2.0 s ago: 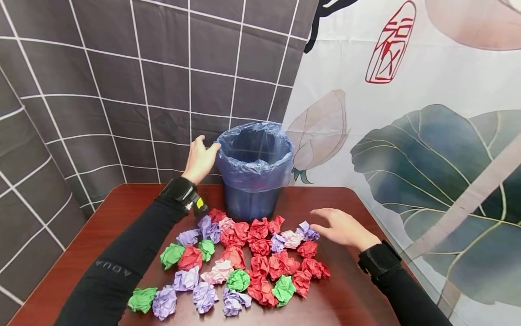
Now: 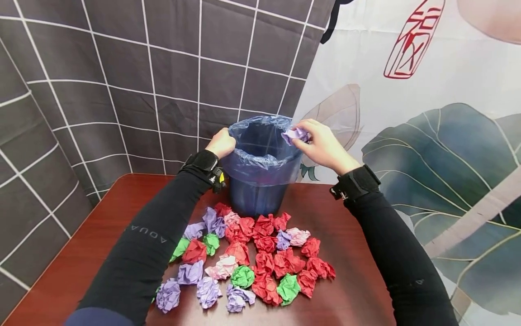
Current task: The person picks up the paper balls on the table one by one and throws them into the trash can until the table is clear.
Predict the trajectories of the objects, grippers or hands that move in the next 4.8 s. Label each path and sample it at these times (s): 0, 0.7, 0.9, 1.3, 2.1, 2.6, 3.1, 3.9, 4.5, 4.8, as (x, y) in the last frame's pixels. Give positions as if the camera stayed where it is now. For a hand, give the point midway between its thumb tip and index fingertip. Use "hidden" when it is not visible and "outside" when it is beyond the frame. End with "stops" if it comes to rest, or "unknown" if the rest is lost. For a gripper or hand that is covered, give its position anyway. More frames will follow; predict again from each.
purple paper ball: (295, 136) (288, 143) hidden hidden hidden hidden hidden hidden hidden hidden
pink paper ball: (297, 236) (297, 236) (297, 236) (297, 236) (295, 236) (302, 222) (309, 177) (294, 141) hidden hidden
right hand: (297, 135) (293, 141) (295, 143) (311, 173) (295, 237) (304, 223) (311, 175) (295, 139) (307, 154) (313, 193)

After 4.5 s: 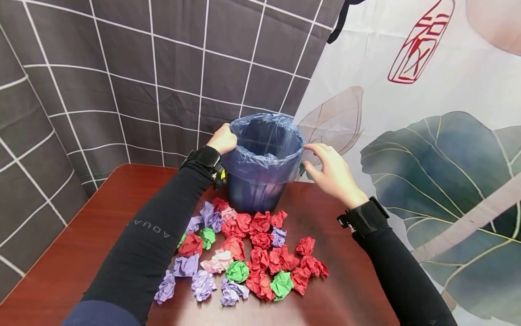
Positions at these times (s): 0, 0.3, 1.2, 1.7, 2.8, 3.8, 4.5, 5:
red paper ball: (305, 246) (305, 246) (304, 243) (305, 215) (294, 143) hidden hidden hidden
red paper ball: (314, 266) (314, 266) (314, 266) (314, 266) (314, 266) (314, 266) (309, 261) (310, 241)
right hand: (309, 154) (312, 194) (305, 242) (307, 215) (296, 139) (307, 224) (309, 266) (310, 246)

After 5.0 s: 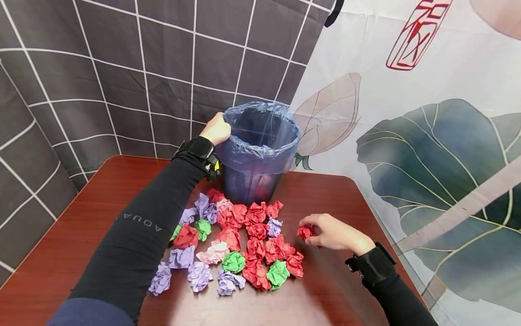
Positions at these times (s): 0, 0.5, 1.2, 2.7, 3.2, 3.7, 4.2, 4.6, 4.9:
red paper ball: (306, 233) (303, 181) (294, 135) hidden hidden hidden hidden hidden hidden
red paper ball: (295, 264) (295, 264) (295, 264) (295, 264) (294, 263) (294, 262) (300, 243) (298, 200) (298, 165)
right hand: (306, 237) (304, 183) (293, 132) (302, 221) (296, 258) (297, 261) (302, 242) (301, 197) (302, 160)

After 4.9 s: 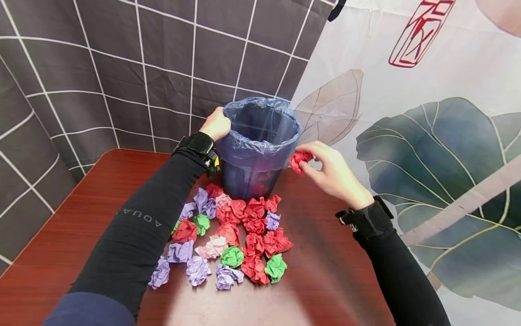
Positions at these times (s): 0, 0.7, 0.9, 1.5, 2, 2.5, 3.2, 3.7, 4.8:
red paper ball: (300, 161) (286, 133) (287, 133) hidden hidden hidden hidden hidden hidden
red paper ball: (283, 243) (283, 243) (283, 243) (283, 243) (283, 243) (283, 243) (292, 235) (304, 196) hidden
right hand: (303, 157) (290, 126) (291, 126) (299, 138) (295, 208) (284, 243) (289, 239) (303, 199) (287, 133)

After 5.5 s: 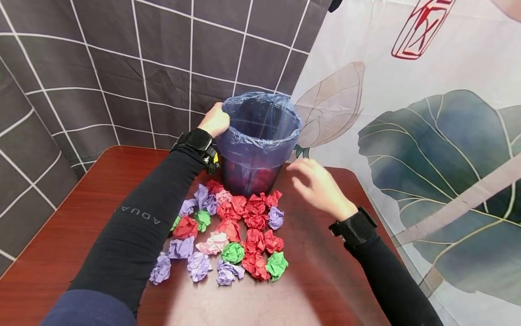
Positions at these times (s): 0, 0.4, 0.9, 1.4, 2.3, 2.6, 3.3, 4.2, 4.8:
purple paper ball: (275, 218) (275, 218) (276, 221) (283, 219) (296, 161) (298, 138) hidden hidden hidden
right hand: (294, 173) (281, 209) (277, 223) (285, 220) (299, 162) (300, 138) (295, 126) (284, 189) (273, 208)

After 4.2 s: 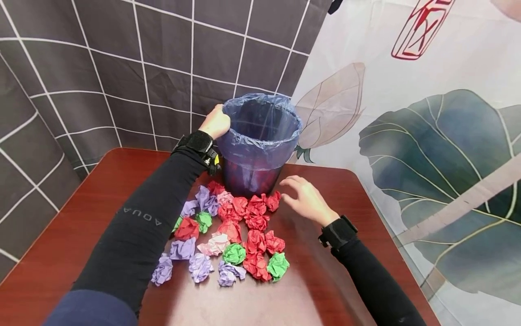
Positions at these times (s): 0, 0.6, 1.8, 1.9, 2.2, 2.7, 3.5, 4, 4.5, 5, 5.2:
red paper ball: (273, 201) (272, 205) (291, 190) (295, 183) (304, 164) (295, 132) (290, 130) hidden hidden hidden hidden
right hand: (285, 190) (274, 209) (295, 192) (299, 184) (309, 163) (299, 132) (289, 130) (288, 134) (290, 196) (273, 242) (272, 244)

